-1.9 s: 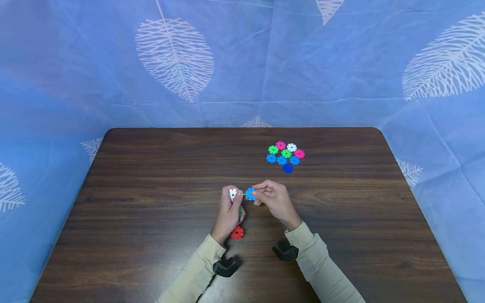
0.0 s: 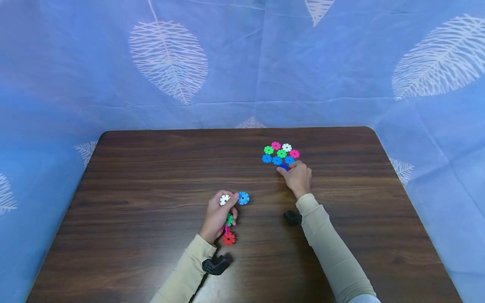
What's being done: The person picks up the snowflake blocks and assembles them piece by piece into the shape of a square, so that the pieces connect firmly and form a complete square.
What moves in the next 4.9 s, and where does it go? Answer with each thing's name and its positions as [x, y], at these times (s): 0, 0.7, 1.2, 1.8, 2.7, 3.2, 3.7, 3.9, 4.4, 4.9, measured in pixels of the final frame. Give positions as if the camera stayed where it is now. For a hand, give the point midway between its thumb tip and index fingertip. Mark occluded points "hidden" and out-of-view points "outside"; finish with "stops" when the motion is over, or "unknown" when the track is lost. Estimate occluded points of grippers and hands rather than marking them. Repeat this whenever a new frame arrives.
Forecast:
dark blue snowflake block: [283, 167] [287, 168] [270, 189] [255, 196] [254, 196] [252, 195] [249, 198] stops
right hand: [289, 167] [294, 168] [279, 187] [264, 197] [261, 199] [258, 197] [261, 193] [279, 177] [302, 153] [302, 152]

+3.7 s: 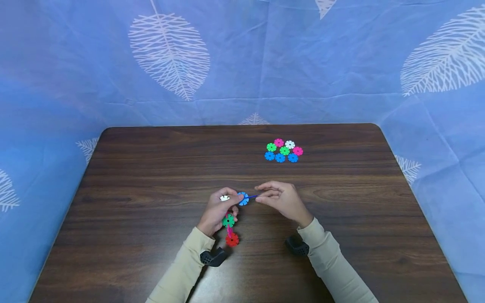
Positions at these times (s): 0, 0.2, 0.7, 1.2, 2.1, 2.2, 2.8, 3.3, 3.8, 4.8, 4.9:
pink snowflake block: [298, 151] [298, 151] [298, 150] [300, 150] [291, 174] [286, 178] [262, 192] [259, 193] [257, 196] [256, 190] [256, 190]
left hand: [246, 197] [244, 197] [244, 197] [243, 197] [243, 195] [243, 195] [244, 196] [244, 196] [245, 198] [255, 199] [257, 199]
right hand: [264, 192] [283, 175] [305, 150] [305, 150] [300, 171] [294, 175] [271, 189] [268, 190] [266, 192] [262, 186] [261, 187]

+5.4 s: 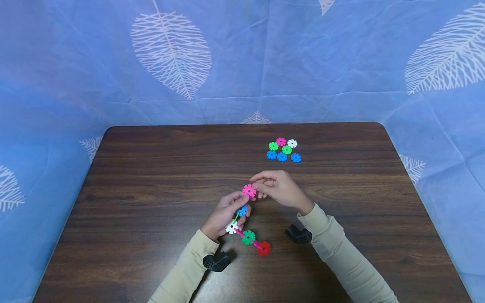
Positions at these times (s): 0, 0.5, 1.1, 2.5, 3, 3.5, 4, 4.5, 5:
light blue snowflake block: [242, 210] [233, 206] [227, 203] [228, 201] [231, 200] [234, 202] [234, 203] stops
dark blue snowflake block: [242, 199] [231, 200] [224, 196] [224, 193] [228, 192] [232, 194] [232, 194] hidden hidden
pink snowflake block: [249, 191] [234, 188] [227, 185] [226, 181] [229, 181] [235, 183] [234, 185] [237, 188] [231, 189]
light blue snowflake block: [296, 157] [296, 157] [296, 157] [301, 160] [270, 176] [249, 185] [244, 186] [246, 189] [241, 190]
left hand: [256, 199] [242, 194] [232, 189] [232, 185] [236, 184] [241, 187] [240, 190] stops
right hand: [258, 185] [284, 174] [304, 156] [305, 160] [278, 173] [260, 183] [254, 183] [255, 186] [251, 187]

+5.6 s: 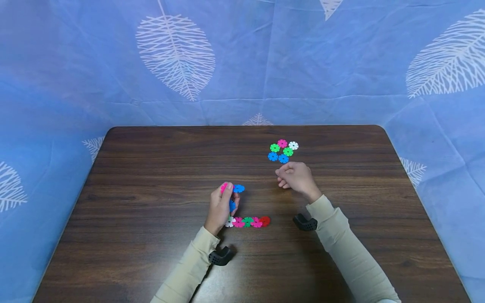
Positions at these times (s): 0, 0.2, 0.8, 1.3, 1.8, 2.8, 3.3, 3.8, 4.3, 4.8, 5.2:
light blue snowflake block: [232, 205] [232, 205] [232, 207] [230, 205] [231, 205] [235, 205] [236, 206] [236, 206] [236, 206] [238, 209] [242, 207]
white snowflake block: [293, 146] [293, 146] [294, 144] [299, 142] [304, 151] [268, 180] [255, 188] stops
right hand: [283, 171] [297, 161] [300, 144] [305, 143] [312, 149] [275, 179] [264, 187] stops

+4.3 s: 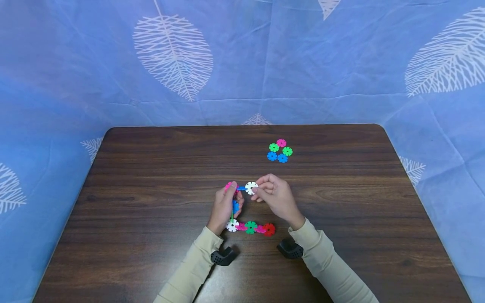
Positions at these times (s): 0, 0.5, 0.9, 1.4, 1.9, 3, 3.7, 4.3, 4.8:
green snowflake block: [287, 151] [287, 151] [287, 151] [287, 151] [287, 151] [294, 149] [291, 170] [270, 182] [258, 185]
right hand: [260, 188] [261, 190] [261, 188] [262, 189] [284, 166] [301, 148] [299, 169] [278, 181] [267, 186]

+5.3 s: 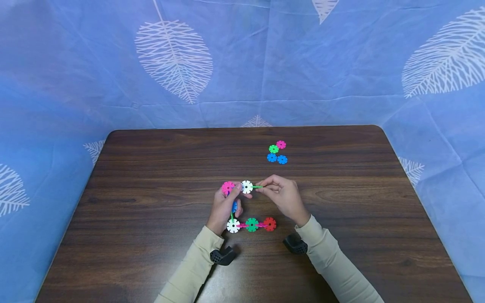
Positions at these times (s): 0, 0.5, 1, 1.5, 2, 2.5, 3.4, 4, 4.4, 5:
light blue snowflake block: [282, 160] [282, 160] [282, 160] [282, 160] [282, 159] [284, 158] [280, 174] [266, 185] stops
right hand: [264, 188] [265, 191] [267, 192] [284, 173] [289, 159] [289, 159] [287, 172] [273, 183] stops

